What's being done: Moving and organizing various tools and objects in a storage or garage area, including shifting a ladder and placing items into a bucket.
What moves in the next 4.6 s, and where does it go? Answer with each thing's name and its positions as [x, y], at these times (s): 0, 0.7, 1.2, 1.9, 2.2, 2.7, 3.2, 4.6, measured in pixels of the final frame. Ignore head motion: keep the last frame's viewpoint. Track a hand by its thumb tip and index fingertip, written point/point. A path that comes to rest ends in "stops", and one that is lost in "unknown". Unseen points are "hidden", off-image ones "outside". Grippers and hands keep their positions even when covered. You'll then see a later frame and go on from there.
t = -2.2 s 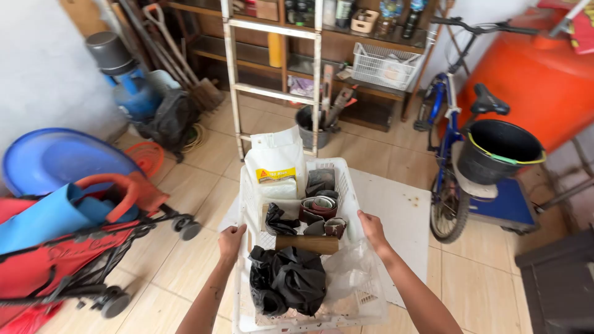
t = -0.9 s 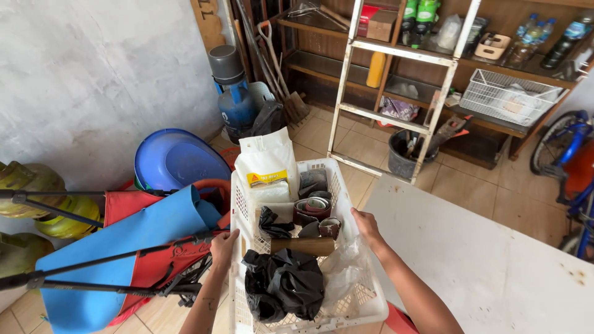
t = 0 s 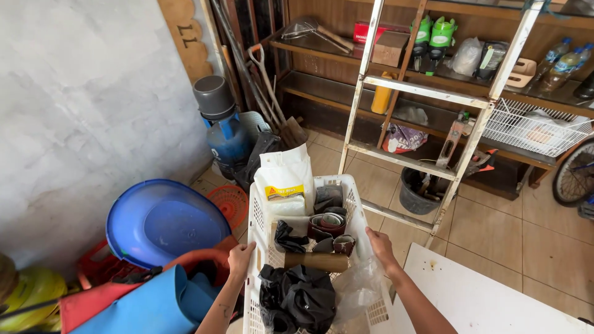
white plastic basket filled with supplies: [311, 255] [286, 202] [279, 172] [285, 122] [283, 109] [280, 96] [284, 95] [296, 90]
left hand: [255, 240]/[253, 246] [241, 188]/[238, 195] [235, 163]/[234, 169] [248, 120]/[246, 127] [248, 105]/[246, 112] [251, 91]/[250, 100] [258, 93]/[257, 103] [277, 98]/[279, 106]
right hand: [366, 227]/[364, 234] [337, 187]/[340, 196] [321, 155]/[324, 164] [320, 111]/[323, 121] [318, 103]/[320, 111] [316, 97]/[318, 107] [316, 97]/[319, 105] [318, 83]/[318, 81]

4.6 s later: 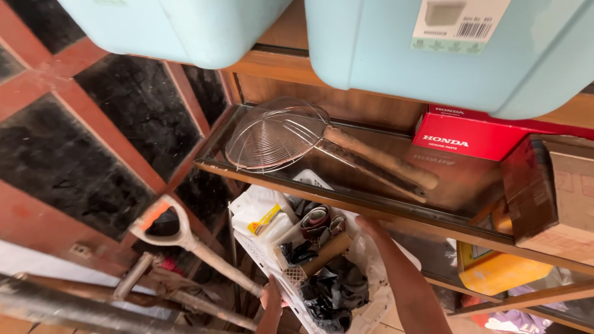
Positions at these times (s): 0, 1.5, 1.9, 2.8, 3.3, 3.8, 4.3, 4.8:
white plastic basket filled with supplies: [316, 255] [320, 239] [319, 231] [308, 202] [301, 201] [295, 205] stops
left hand: [271, 269]/[277, 277] [286, 255]/[291, 259] [290, 251]/[299, 253] [286, 221]/[292, 224] [280, 220]/[284, 223] [274, 272]/[272, 270] outside/[250, 333] outside
right hand: [350, 207]/[347, 197] [369, 291]/[391, 273] [377, 275]/[390, 249] [362, 224]/[370, 203] [355, 221]/[366, 205] [338, 251]/[352, 235] [338, 300]/[342, 281] outside

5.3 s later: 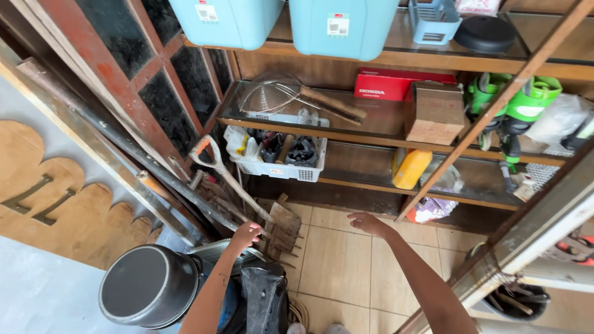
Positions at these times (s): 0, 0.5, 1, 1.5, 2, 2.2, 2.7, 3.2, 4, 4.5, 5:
white metal ladder: [538, 241] [538, 241] [538, 241] [538, 241] [538, 241] [538, 241] [538, 241] [538, 241] [538, 241] [538, 241] outside
left hand: [262, 226]/[261, 225] [278, 221]/[281, 220] [316, 224]/[317, 229] [334, 220]/[336, 228] [343, 224]/[347, 226] [346, 224]/[348, 227] [341, 212]/[343, 214] [332, 190]/[335, 193] [386, 191]/[387, 194] [452, 201]/[451, 207] [487, 202]/[475, 182]
right hand: [350, 224]/[346, 217] [372, 227]/[367, 219] [397, 238]/[393, 229] [417, 245]/[411, 234] [430, 249]/[423, 237] [430, 249]/[424, 238] [413, 232]/[408, 223] [395, 205]/[393, 198] [429, 223]/[426, 211] [515, 264]/[510, 245] outside

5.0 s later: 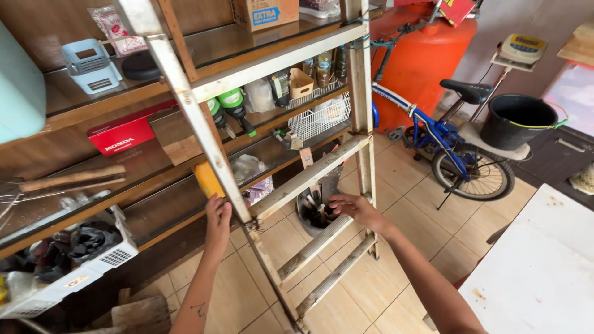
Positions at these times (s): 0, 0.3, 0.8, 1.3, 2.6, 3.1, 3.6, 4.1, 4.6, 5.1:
white metal ladder: [297, 144] [303, 140] [290, 126] [269, 103] [258, 86] [251, 87] [248, 87] [254, 79] [255, 76] [250, 75]
left hand: [228, 204]/[216, 193] [232, 190]/[215, 184] [219, 194]/[206, 190] [204, 190]/[198, 185] [188, 191]/[203, 189] [179, 198]/[194, 198] [169, 201]/[183, 197] [132, 134]/[108, 129] [115, 100]/[116, 118] [111, 99]/[112, 114]
right hand: [340, 208]/[330, 197] [364, 181]/[355, 173] [369, 145]/[365, 138] [360, 99]/[355, 97] [352, 98]/[337, 109] [348, 101]/[333, 110] [343, 103]/[330, 116] [341, 54]/[324, 57] [336, 31]/[318, 46] [333, 31]/[316, 41]

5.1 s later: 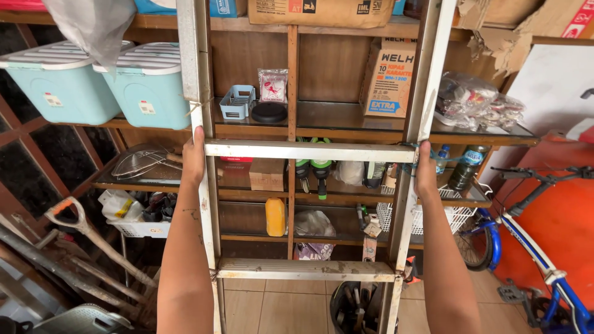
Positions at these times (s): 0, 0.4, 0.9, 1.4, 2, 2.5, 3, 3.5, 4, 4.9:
white metal ladder: [310, 151] [308, 152] [309, 150] [311, 150] [314, 151] [298, 156] [298, 152] [303, 154] [306, 166] [302, 158]
left hand: [199, 128]/[205, 135] [199, 129]/[202, 137] [199, 129]/[207, 136] [200, 131]/[206, 135] [198, 137]/[205, 143] [175, 141]/[187, 150] [182, 133]/[190, 140] [186, 146]/[190, 154] [206, 221]/[208, 220] [196, 227]/[214, 231]
right hand: [429, 144]/[412, 146] [424, 143]/[403, 151] [425, 142]/[408, 149] [426, 142]/[404, 148] [431, 144]/[409, 148] [419, 149]/[403, 157] [406, 144]/[397, 154] [413, 160]/[402, 165] [404, 191]/[402, 196] [404, 220]/[384, 225]

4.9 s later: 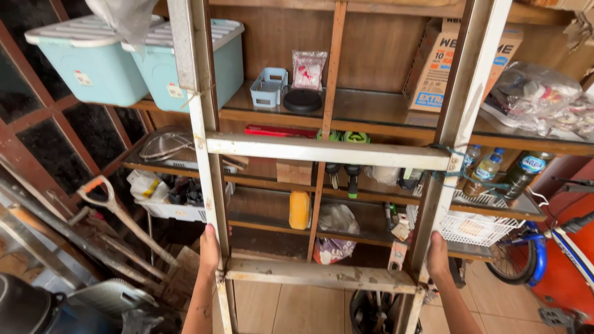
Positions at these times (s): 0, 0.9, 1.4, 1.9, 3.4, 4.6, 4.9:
white metal ladder: [325, 153] [324, 156] [316, 159] [314, 166] [287, 187] stops
left hand: [208, 221]/[227, 225] [199, 216]/[221, 217] [197, 217]/[221, 222] [199, 218]/[216, 219] [364, 298]/[363, 294] [469, 287]/[464, 289] [454, 274]/[452, 282]
right hand: [439, 230]/[414, 231] [431, 239]/[407, 238] [428, 235]/[405, 236] [428, 235]/[406, 236] [496, 332]/[482, 307] [580, 324]/[578, 327] [556, 303]/[549, 301]

